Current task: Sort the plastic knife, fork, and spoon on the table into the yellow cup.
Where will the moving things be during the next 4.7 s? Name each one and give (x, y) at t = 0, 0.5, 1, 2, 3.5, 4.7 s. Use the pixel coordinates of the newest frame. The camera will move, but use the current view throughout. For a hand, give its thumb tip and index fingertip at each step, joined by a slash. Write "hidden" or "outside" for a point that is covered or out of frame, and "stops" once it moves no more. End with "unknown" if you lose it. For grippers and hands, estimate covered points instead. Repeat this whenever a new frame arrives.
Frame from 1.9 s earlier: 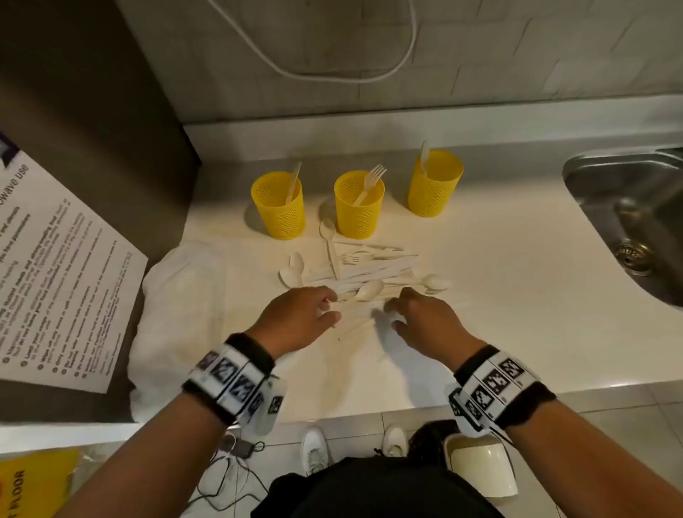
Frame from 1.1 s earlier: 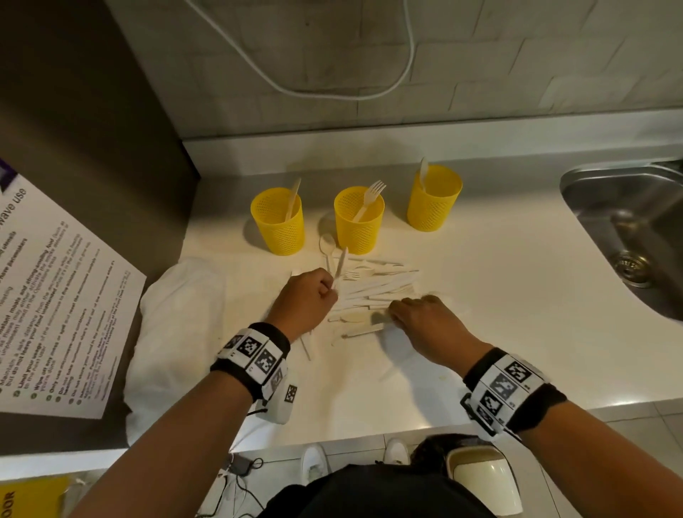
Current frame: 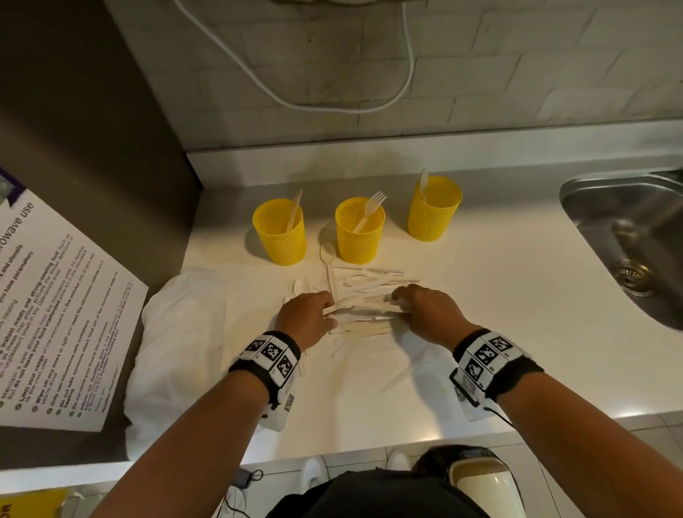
first bunch of white plastic knives: (361, 305) (358, 299) (336, 266) (344, 245) (340, 274) (345, 267)
white plastic spoon: hidden hidden hidden (364, 283) (455, 176) (433, 182)
left hand: (336, 317)/(332, 302) (344, 294)/(326, 295) (363, 268)/(374, 277) (336, 247)/(355, 274) (347, 287)/(354, 292) (355, 280)/(367, 280)
right hand: (396, 312)/(393, 298) (390, 300)/(389, 289) (362, 281)/(367, 299) (378, 272)/(363, 273) (490, 154)/(490, 151) (373, 253)/(368, 251)

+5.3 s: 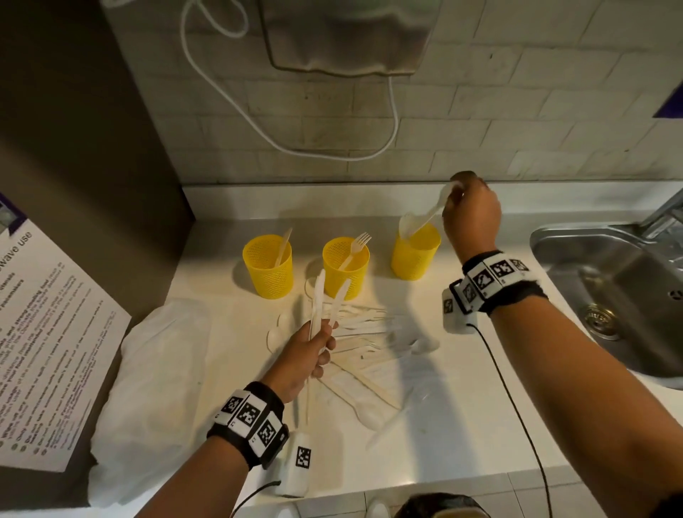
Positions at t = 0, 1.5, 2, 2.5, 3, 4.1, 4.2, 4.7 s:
first bunch of white plastic knives: (322, 307) (328, 306) (336, 298) (339, 294) (386, 261) (347, 282) (350, 285) (361, 266)
white plastic spoon: (435, 209) (420, 246) stops
left hand: (329, 323)/(338, 324) (332, 320)/(340, 319) (341, 322)/(348, 318) (335, 312)/(344, 304) (348, 325)/(356, 325) (338, 305)/(359, 311) (324, 301)/(356, 312) (329, 300)/(350, 304)
right hand: (459, 191)/(452, 187) (438, 242)/(429, 233) (328, 286)/(336, 272) (335, 271)/(332, 288) (404, 219)/(394, 227) (339, 257)/(338, 284) (344, 253)/(339, 280) (338, 260)/(345, 292)

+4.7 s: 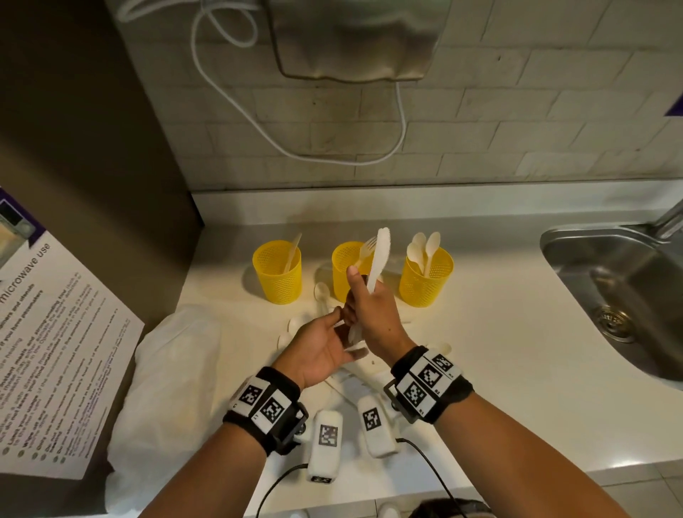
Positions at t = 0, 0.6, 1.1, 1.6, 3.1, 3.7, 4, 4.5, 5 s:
first bunch of white plastic knives: (372, 272) (327, 283) (252, 220) (246, 213) (277, 262) stops
cream plastic knife: (379, 387) (379, 387) (379, 387) (379, 387) (365, 381) (449, 337) (468, 343) (468, 341) (453, 316)
white plastic spoon: (375, 417) (375, 417) (375, 417) (375, 417) (375, 417) (406, 365) (433, 389) stops
left hand: (341, 306)/(362, 310) (340, 294)/(337, 295) (256, 210)/(256, 225) (250, 206)/(244, 220) (347, 358)/(351, 350) (362, 367)/(366, 354) (383, 383)/(374, 355) (361, 360)/(363, 346) (352, 347)/(349, 341)
right hand: (349, 266)/(357, 298) (317, 314)/(316, 321) (396, 344)/(397, 340) (424, 366)/(422, 365) (374, 368)/(377, 371) (433, 354)/(435, 352) (444, 361)/(445, 357) (440, 361)/(442, 358) (436, 339)/(437, 336)

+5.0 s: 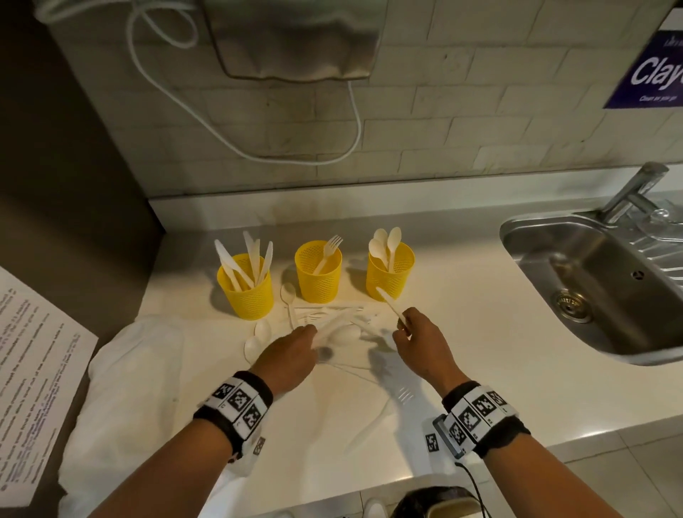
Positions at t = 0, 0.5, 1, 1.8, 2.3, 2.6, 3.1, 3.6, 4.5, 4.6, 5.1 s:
bunch of mixed white plastic cutlery: (333, 331) (275, 317) (265, 321) (286, 325) (288, 319) (298, 310) (298, 285) (307, 312) (296, 321) (294, 322) (288, 311)
second bunch of white plastic knives: hidden hidden hidden hidden hidden hidden hidden hidden (334, 274) (343, 262) (333, 272)
left hand: (318, 346)/(315, 340) (292, 330)/(293, 331) (287, 320)/(285, 336) (299, 319)/(301, 340) (302, 315)/(304, 333) (320, 296)/(325, 311) (324, 297)/(335, 296) (325, 312)/(327, 317) (316, 310)/(327, 314) (316, 311)/(327, 314) (315, 300)/(318, 303)
right hand: (400, 331)/(401, 329) (336, 338)/(336, 322) (360, 332)/(356, 317) (383, 325)/(378, 314) (381, 294)/(375, 289) (340, 311)/(349, 323) (317, 321)/(321, 305) (335, 259)/(337, 275) (317, 283)/(329, 300) (333, 259)/(333, 280) (299, 285)/(318, 298)

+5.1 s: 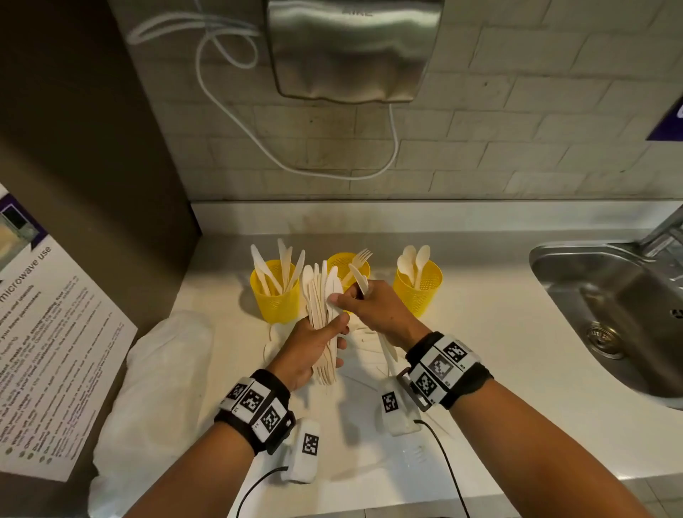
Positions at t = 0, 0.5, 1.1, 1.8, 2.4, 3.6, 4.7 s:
bunch of mixed white plastic cutlery: (322, 318) (319, 317) (324, 317) (313, 334) (321, 333) (301, 339) (263, 335)
second bunch of white plastic knives: (363, 284) (391, 257) (370, 275) (365, 289) (361, 275) (348, 302) (281, 261)
left hand: (344, 311)/(346, 314) (334, 309)/(347, 315) (341, 311)/(348, 312) (330, 327)/(341, 327) (339, 326)/(351, 317) (324, 335)/(333, 333) (281, 323)/(287, 313)
right hand: (330, 294)/(347, 308) (383, 250)/(381, 261) (344, 275)/(353, 290) (359, 252)/(367, 259) (339, 266)/(352, 273) (336, 284)/(340, 294) (290, 258)/(294, 263)

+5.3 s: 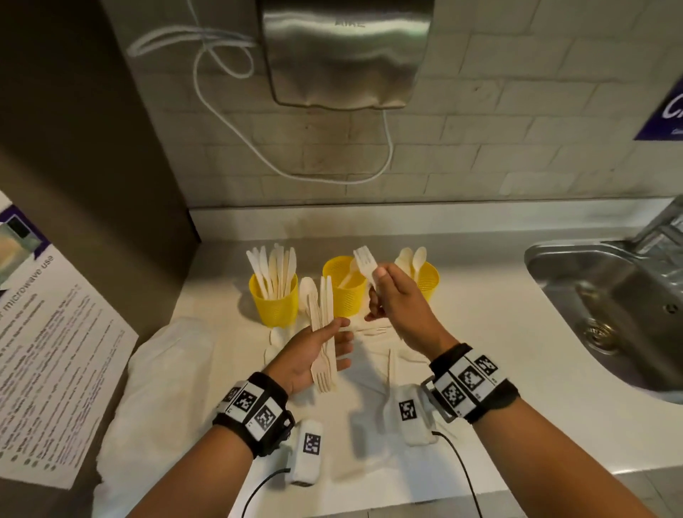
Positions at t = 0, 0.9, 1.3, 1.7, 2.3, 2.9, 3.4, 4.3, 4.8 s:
bunch of mixed white plastic cutlery: (322, 331) (305, 299) (320, 300) (330, 325) (349, 331) (327, 331) (310, 346) (356, 362) (333, 341)
bunch of white plastic forks: (368, 269) (363, 327) (401, 289) (399, 273) (370, 287) (397, 249) (353, 248) (343, 269) (343, 269)
white plastic spoon: (308, 296) (300, 288) (310, 289) (326, 297) (322, 313) (317, 304) (302, 319) (359, 321) (428, 271)
left hand: (341, 320)/(350, 322) (322, 303)/(324, 307) (344, 309)/(342, 316) (332, 313)/(342, 322) (343, 316)/(365, 318) (332, 332)/(345, 329) (315, 345)/(329, 341) (361, 355)/(376, 358) (338, 344)/(350, 337)
right hand: (377, 268)/(370, 284) (366, 325)/(361, 348) (383, 278)/(380, 288) (392, 267)/(384, 285) (355, 302)/(355, 309) (379, 250)/(368, 275) (337, 260)/(347, 270) (367, 296)/(358, 293) (442, 260)/(424, 251)

